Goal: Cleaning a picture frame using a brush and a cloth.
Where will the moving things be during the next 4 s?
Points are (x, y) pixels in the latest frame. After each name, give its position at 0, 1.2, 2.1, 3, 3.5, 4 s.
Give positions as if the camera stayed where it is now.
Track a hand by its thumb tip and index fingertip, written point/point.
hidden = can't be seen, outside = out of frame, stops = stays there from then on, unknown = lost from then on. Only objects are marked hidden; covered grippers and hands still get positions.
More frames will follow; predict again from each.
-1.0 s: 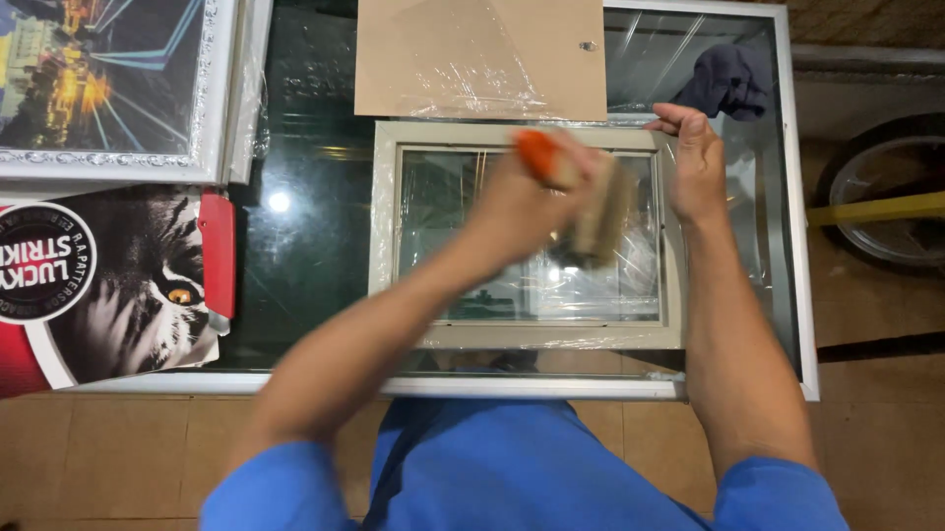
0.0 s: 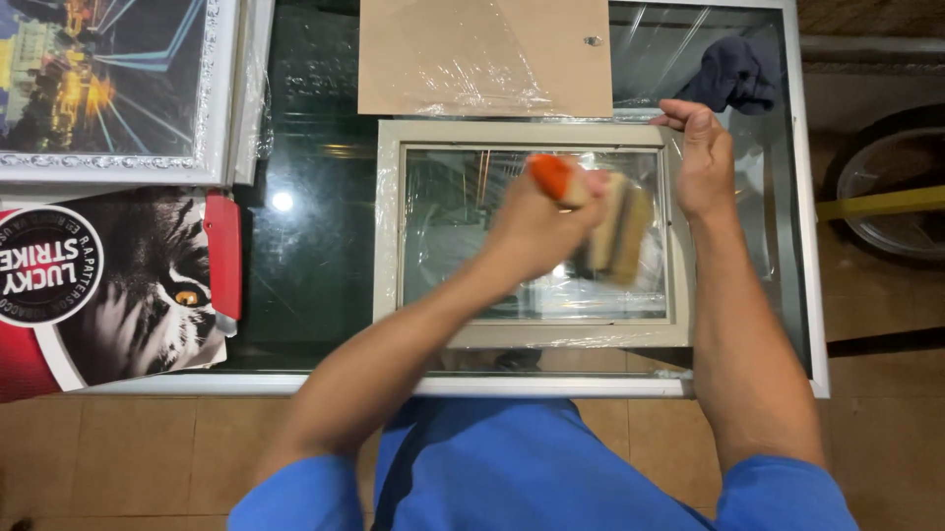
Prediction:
paintbrush with orange-tipped handle: (594, 211) (325, 250) (459, 85) (566, 15) (647, 82) (725, 94)
left hand: (591, 204)/(593, 195) (334, 267)/(334, 244) (468, 118)/(470, 80) (570, 56)/(563, 43) (657, 79)/(661, 67) (509, 161)/(492, 86)
right hand: (706, 110)/(664, 107) (673, 115)/(648, 108) (674, 118)/(645, 111) (679, 118)/(643, 113) (732, 105)/(665, 88) (661, 185)/(756, 93)

